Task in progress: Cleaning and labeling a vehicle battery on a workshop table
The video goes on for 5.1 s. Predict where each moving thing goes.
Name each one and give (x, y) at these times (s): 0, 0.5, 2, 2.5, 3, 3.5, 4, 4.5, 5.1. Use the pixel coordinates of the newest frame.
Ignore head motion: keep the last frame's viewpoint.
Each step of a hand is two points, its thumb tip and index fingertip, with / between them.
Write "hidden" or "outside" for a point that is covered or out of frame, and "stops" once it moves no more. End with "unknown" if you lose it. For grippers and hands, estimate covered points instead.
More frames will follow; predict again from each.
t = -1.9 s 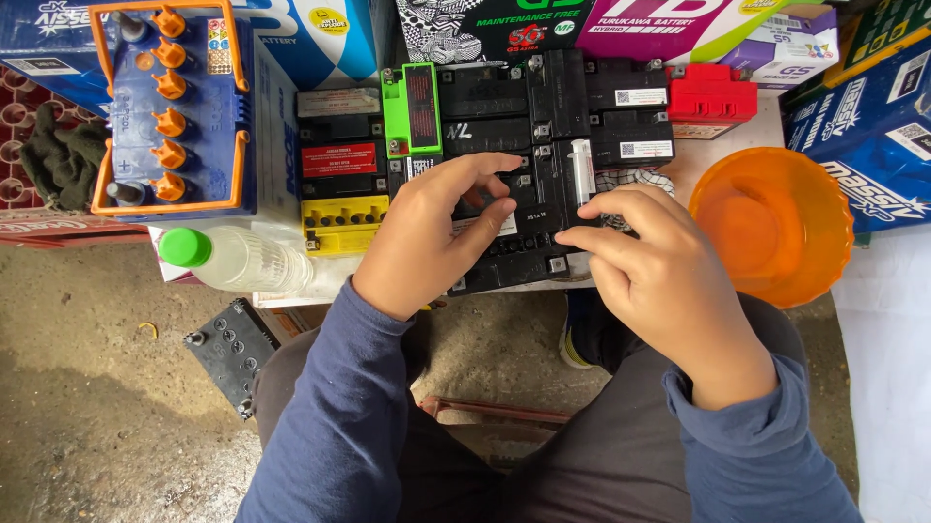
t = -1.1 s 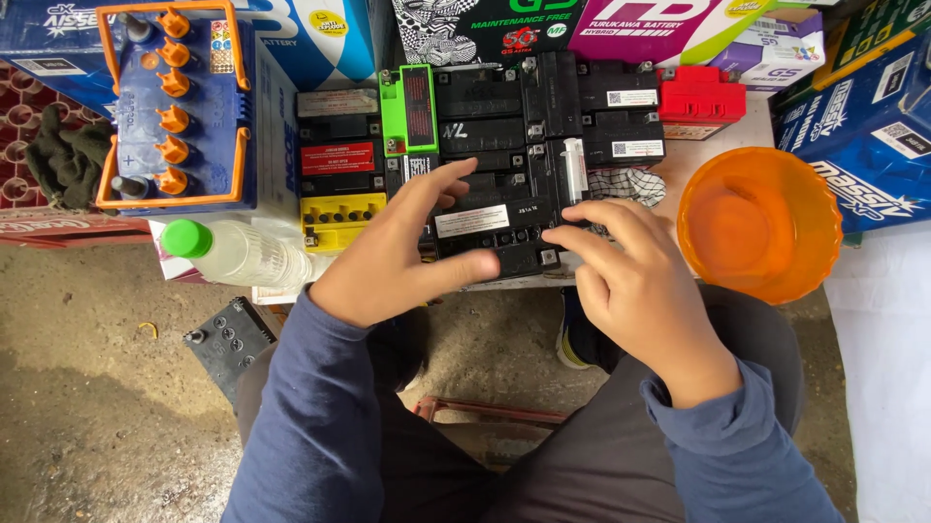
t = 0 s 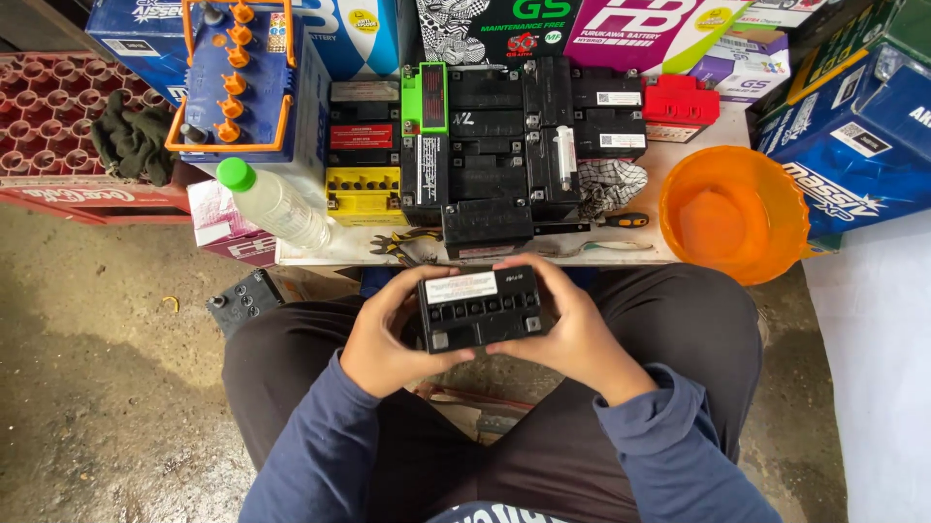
small black battery with white label: (482, 307) (488, 330) (528, 267) (519, 293) (518, 300) stops
left hand: (477, 361)/(448, 269) (479, 374)/(451, 300) (470, 319)/(480, 215) (493, 332)/(475, 240) (503, 347)/(486, 251) (502, 351)/(486, 263) (502, 347)/(484, 262) (497, 344)/(481, 264) (497, 341)/(481, 262)
right hand: (486, 349)/(505, 257) (491, 377)/(515, 290) (555, 285)/(548, 221) (537, 327)/(553, 224) (515, 332)/(550, 238) (512, 344)/(546, 253) (513, 344)/(549, 254) (507, 345)/(539, 260) (503, 341)/(538, 255)

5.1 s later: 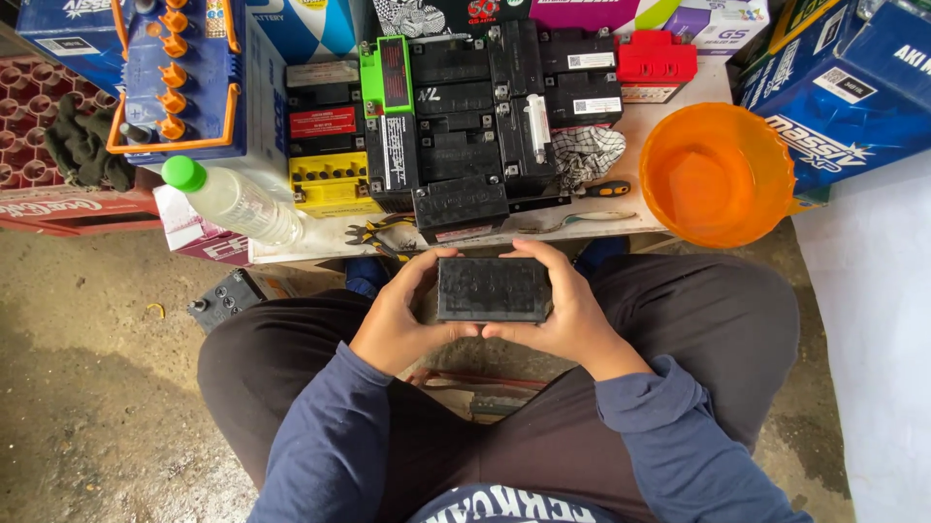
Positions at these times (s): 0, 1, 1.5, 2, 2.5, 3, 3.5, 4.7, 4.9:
left hand: (480, 330)/(459, 250) (470, 324)/(453, 251) (475, 323)/(450, 243) (473, 323)/(452, 238) (469, 316)/(456, 238) (471, 315)/(456, 236) (465, 315)/(458, 245) (476, 307)/(459, 231) (475, 309)/(453, 226)
right hand: (487, 330)/(517, 239) (482, 326)/(493, 244) (480, 320)/(504, 235) (480, 324)/(500, 238) (476, 320)/(497, 233) (481, 320)/(507, 230) (477, 323)/(487, 240) (482, 314)/(504, 217) (481, 318)/(504, 222)

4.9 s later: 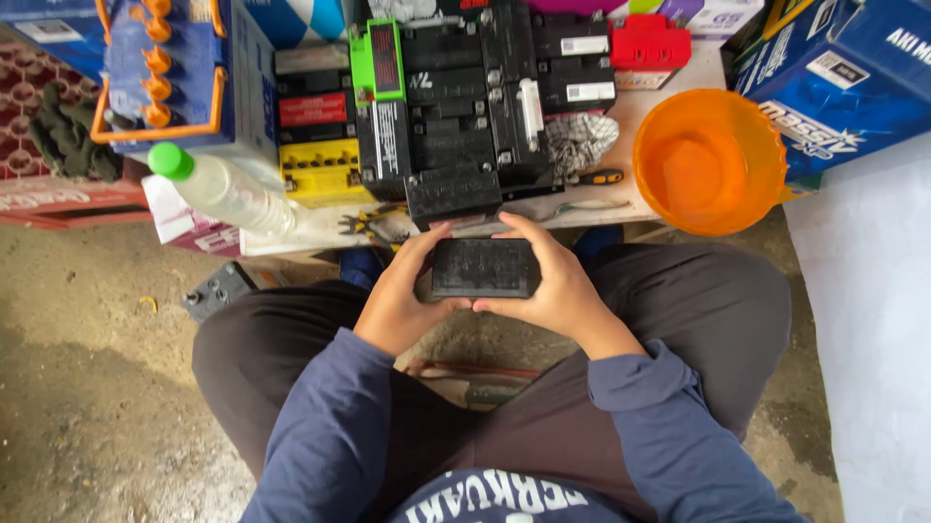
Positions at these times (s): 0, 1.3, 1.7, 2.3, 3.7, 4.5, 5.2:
small black battery with white label: (483, 269) (492, 292) (488, 286) (465, 267) (480, 237) (470, 178) (463, 173)
black-and-white checkered cloth: (580, 142) (580, 142) (580, 142) (580, 142) (580, 142) (569, 137) (624, 101)
left hand: (471, 298)/(448, 215) (504, 339)/(464, 243) (497, 330)/(454, 225) (438, 230)/(468, 244) (484, 286)/(443, 194) (471, 227)/(430, 147) (467, 222)/(425, 148)
right hand: (477, 307)/(500, 210) (710, 200)/(666, 155) (599, 187)/(559, 167) (496, 278)/(492, 189) (532, 187)/(515, 177) (564, 157)/(604, 116) (629, 100)/(661, 86)

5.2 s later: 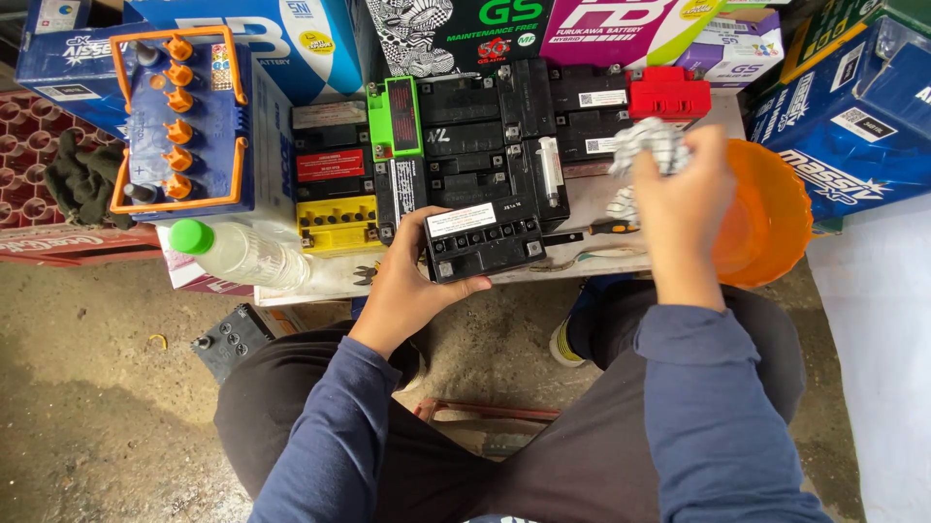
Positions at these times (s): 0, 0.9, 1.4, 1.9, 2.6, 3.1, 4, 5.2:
black-and-white checkered cloth: (644, 160) (463, 242) (570, 233) (552, 262) (570, 249) (559, 251) (574, 198) (488, 217)
left hand: (487, 288)/(444, 212) (478, 288)/(449, 216) (445, 253)/(448, 194) (446, 249)/(461, 203) (467, 239)/(461, 195) (473, 236)/(458, 193) (498, 282)/(446, 182) (470, 281)/(455, 193)
right hand: (650, 159)/(684, 147) (480, 277)/(488, 236) (600, 232)/(572, 221) (572, 262)/(522, 234) (552, 260)/(502, 233) (564, 255)/(513, 230) (600, 220)/(591, 174) (458, 256)/(446, 237)

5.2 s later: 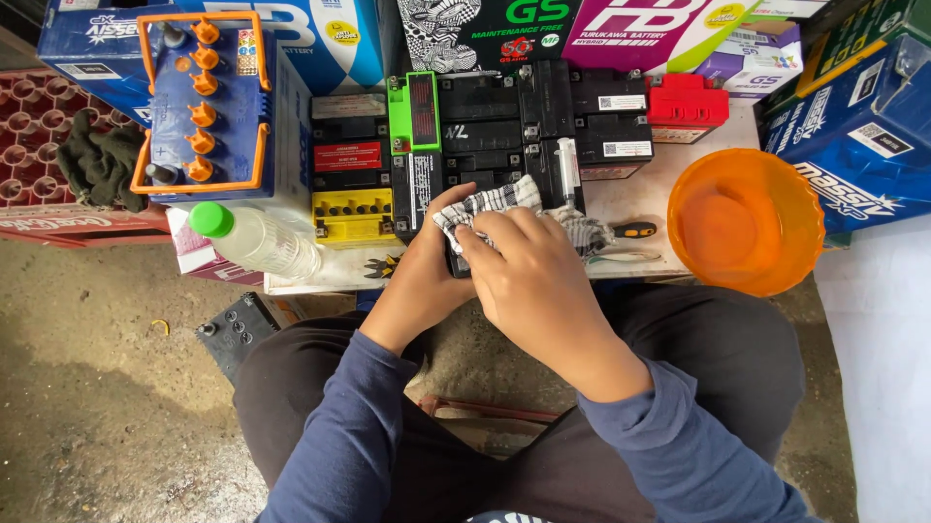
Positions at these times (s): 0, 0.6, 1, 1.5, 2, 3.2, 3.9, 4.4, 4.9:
black-and-white checkered cloth: (509, 212) (505, 245) (533, 283) (519, 277) (490, 336) (456, 327) (441, 352) (457, 278) (437, 283)
left hand: (483, 277)/(472, 188) (472, 268)/(460, 179) (472, 279)/(461, 176) (470, 273)/(460, 169) (490, 285)/(457, 177) (447, 275)/(438, 258) (447, 296)/(438, 281) (482, 221)/(459, 199) (453, 240)/(437, 213)
right hand: (474, 251)/(464, 231) (469, 283)/(447, 255) (466, 304)/(453, 278) (456, 300)/(442, 271) (496, 324)/(479, 299) (539, 195)/(520, 185) (531, 205)/(512, 200) (533, 210)/(518, 197) (537, 201)/(525, 183)

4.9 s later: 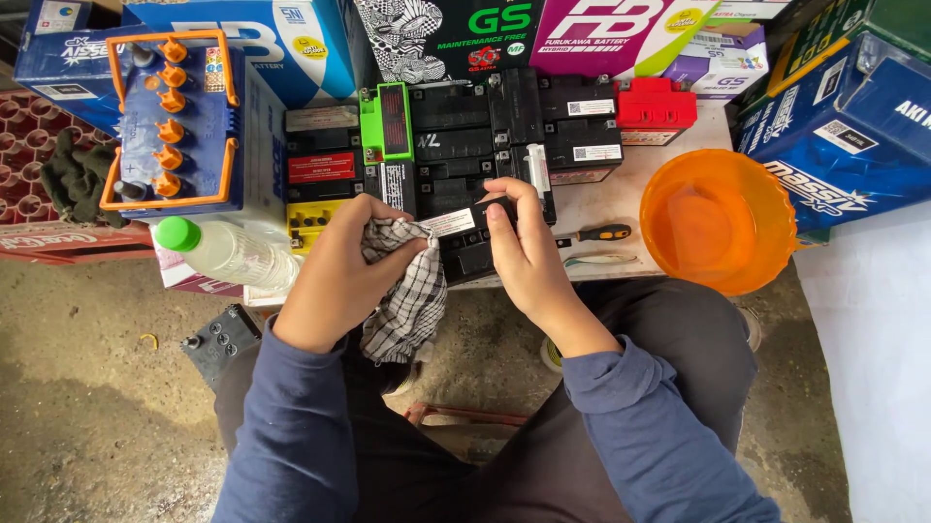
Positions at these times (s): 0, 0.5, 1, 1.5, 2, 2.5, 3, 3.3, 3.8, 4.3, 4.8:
black-and-white checkered cloth: (406, 289) (440, 342) (590, 263) (512, 226) (525, 240) (475, 225) (483, 209) (499, 224) (472, 239) (472, 250) (484, 251)
left hand: (420, 246)/(404, 220) (460, 293)/(446, 266) (445, 309)/(398, 221) (466, 289)/(429, 212) (465, 289)/(430, 214) (445, 293)/(432, 212) (444, 286)/(427, 211) (464, 291)/(432, 212) (448, 287)/(435, 209) (458, 285)/(430, 207) (463, 288)/(433, 208)
right hand: (502, 206)/(491, 188) (465, 294)/(463, 246) (622, 252)/(629, 218) (517, 243)/(507, 232) (530, 220)/(508, 185) (447, 263)/(442, 256) (415, 259)/(411, 209) (477, 261)/(465, 223) (425, 286)/(403, 251) (447, 263)/(428, 240) (478, 248)/(464, 234)

